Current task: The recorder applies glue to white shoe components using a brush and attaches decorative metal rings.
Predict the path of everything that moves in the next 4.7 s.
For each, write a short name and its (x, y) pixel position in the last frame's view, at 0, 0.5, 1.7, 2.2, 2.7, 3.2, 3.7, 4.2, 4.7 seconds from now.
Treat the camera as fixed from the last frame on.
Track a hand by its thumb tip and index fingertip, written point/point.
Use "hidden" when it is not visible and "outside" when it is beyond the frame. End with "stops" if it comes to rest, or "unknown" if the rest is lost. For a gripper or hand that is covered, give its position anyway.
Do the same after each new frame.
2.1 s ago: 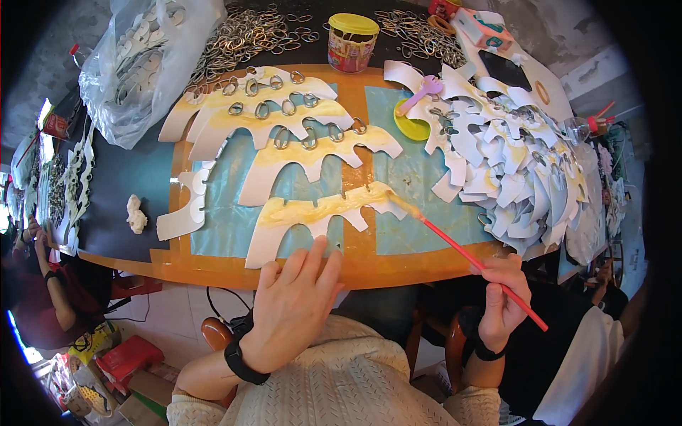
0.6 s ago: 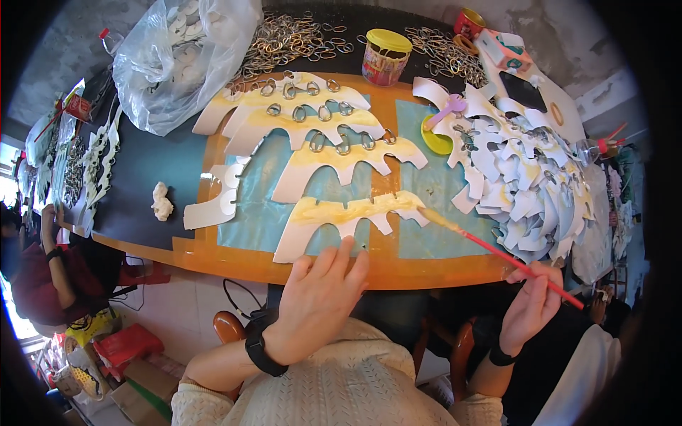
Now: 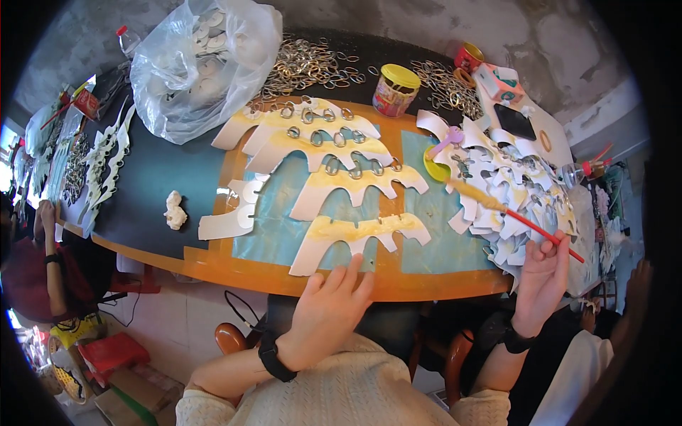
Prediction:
red-handled glue brush: (517, 217) (438, 244) (439, 250) (462, 251) (491, 154) (444, 129) (447, 136) stops
left hand: (360, 301)/(366, 273) (322, 309)/(321, 275) (321, 311)/(322, 277) (322, 306)/(323, 272) (320, 303)/(323, 270) (319, 304)/(323, 270) (318, 304)/(320, 271) (304, 283)/(302, 252) (314, 281)/(316, 260)
right hand: (565, 243)/(555, 233) (484, 246)/(475, 246) (479, 258)/(472, 255) (515, 260)/(503, 254) (496, 170)/(492, 160) (450, 148)/(444, 129) (446, 108)/(446, 106) (439, 109)/(440, 105) (466, 79)/(471, 77)

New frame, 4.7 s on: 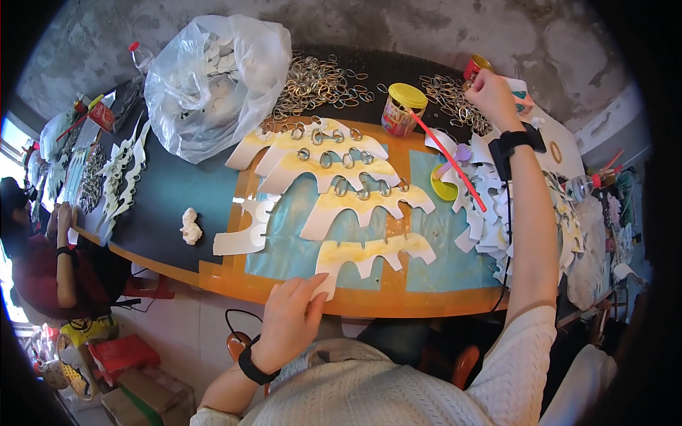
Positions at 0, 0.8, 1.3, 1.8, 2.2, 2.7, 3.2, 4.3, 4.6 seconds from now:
oval metal ring: (468, 85) (589, 113) (349, 248) (340, 240) stops
right hand: (471, 92)/(476, 90) (602, 121)/(591, 106) (357, 239)/(352, 236) (347, 227)/(347, 226) (343, 246)/(341, 231) (345, 248)/(347, 233) (344, 246)/(348, 231) (453, 128)/(456, 125) (502, 92)/(504, 84)

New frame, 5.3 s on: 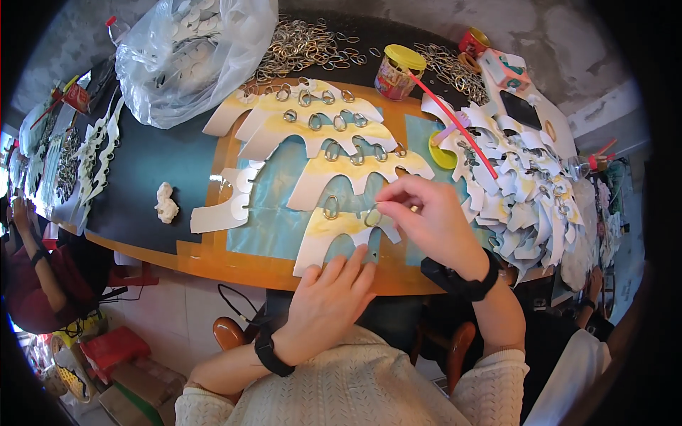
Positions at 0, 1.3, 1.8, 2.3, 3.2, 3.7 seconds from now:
oval metal ring: (373, 217) (358, 212) stops
right hand: (384, 209)/(383, 202) (363, 219)/(361, 202) (363, 220)/(362, 205) (360, 172)/(362, 148) (339, 75)/(345, 67) (339, 78)/(345, 67)

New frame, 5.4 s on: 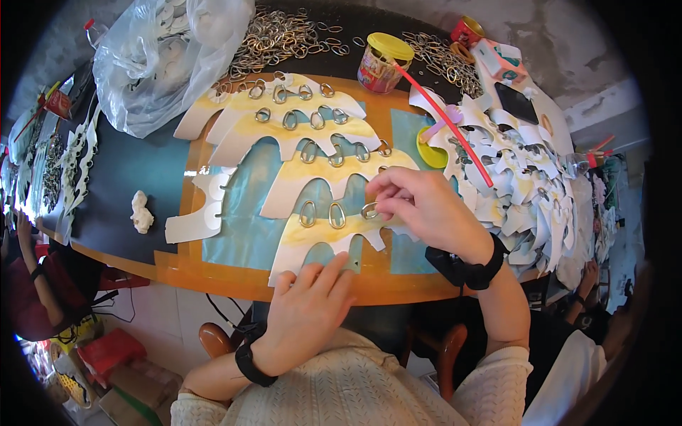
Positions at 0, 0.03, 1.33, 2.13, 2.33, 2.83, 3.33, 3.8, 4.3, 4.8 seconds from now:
oval metal ring: hidden hidden hidden hidden hidden hidden (428, 202) (395, 209) (388, 208) (386, 206)
right hand: (383, 205)/(378, 202) (382, 204)/(378, 203) (367, 204)/(365, 199) (370, 219)/(369, 207) (370, 221)/(367, 205) (404, 198)/(396, 188) (434, 207)/(435, 194) (397, 203)/(396, 201) (389, 199)/(387, 195) (393, 214)/(387, 199)

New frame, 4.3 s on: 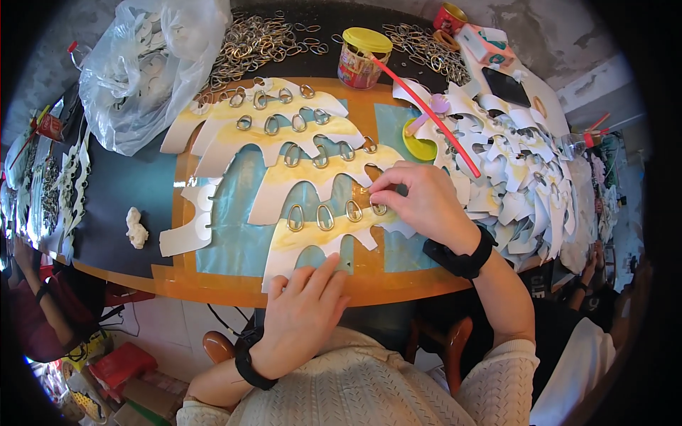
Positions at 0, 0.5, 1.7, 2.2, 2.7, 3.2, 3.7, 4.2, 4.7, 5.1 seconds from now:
right hand: (378, 197)/(377, 192) (383, 211)/(377, 196) (379, 212)/(378, 199) (378, 212)/(377, 197) (381, 197)/(381, 188) (394, 175)/(387, 156) (401, 169)/(392, 155) (400, 168)/(392, 154) (404, 147)/(398, 132) (392, 152)/(395, 157)

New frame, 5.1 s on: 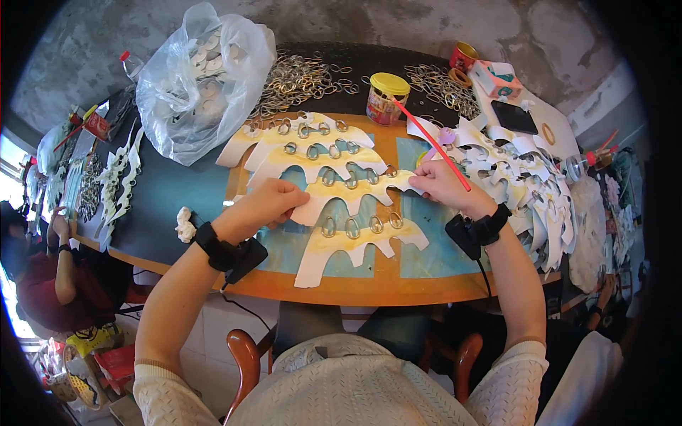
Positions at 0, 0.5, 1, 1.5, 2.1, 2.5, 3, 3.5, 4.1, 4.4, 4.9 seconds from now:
white shoe component with four rings: (352, 193) (361, 195) (361, 209) (361, 252) (382, 277) (377, 277) (380, 275) (389, 271) (386, 271) (375, 263) (381, 261)
left hand: (305, 197)/(296, 210) (305, 192)/(304, 202) (313, 222)/(303, 237) (296, 280)/(294, 282) (322, 278)/(324, 273) (386, 254)/(399, 248) (383, 264)/(394, 251) (391, 254)/(400, 238) (386, 253)/(393, 244) (382, 242)/(380, 236) (382, 238)/(387, 220)
right hand: (410, 179)/(414, 183) (425, 179)/(432, 188) (425, 186)/(430, 193) (436, 229)/(435, 230) (438, 251)/(432, 244) (421, 251)/(412, 249) (408, 237)/(399, 223) (405, 227)/(401, 215) (404, 231)/(401, 218) (418, 224)/(404, 211) (410, 234)/(394, 224)

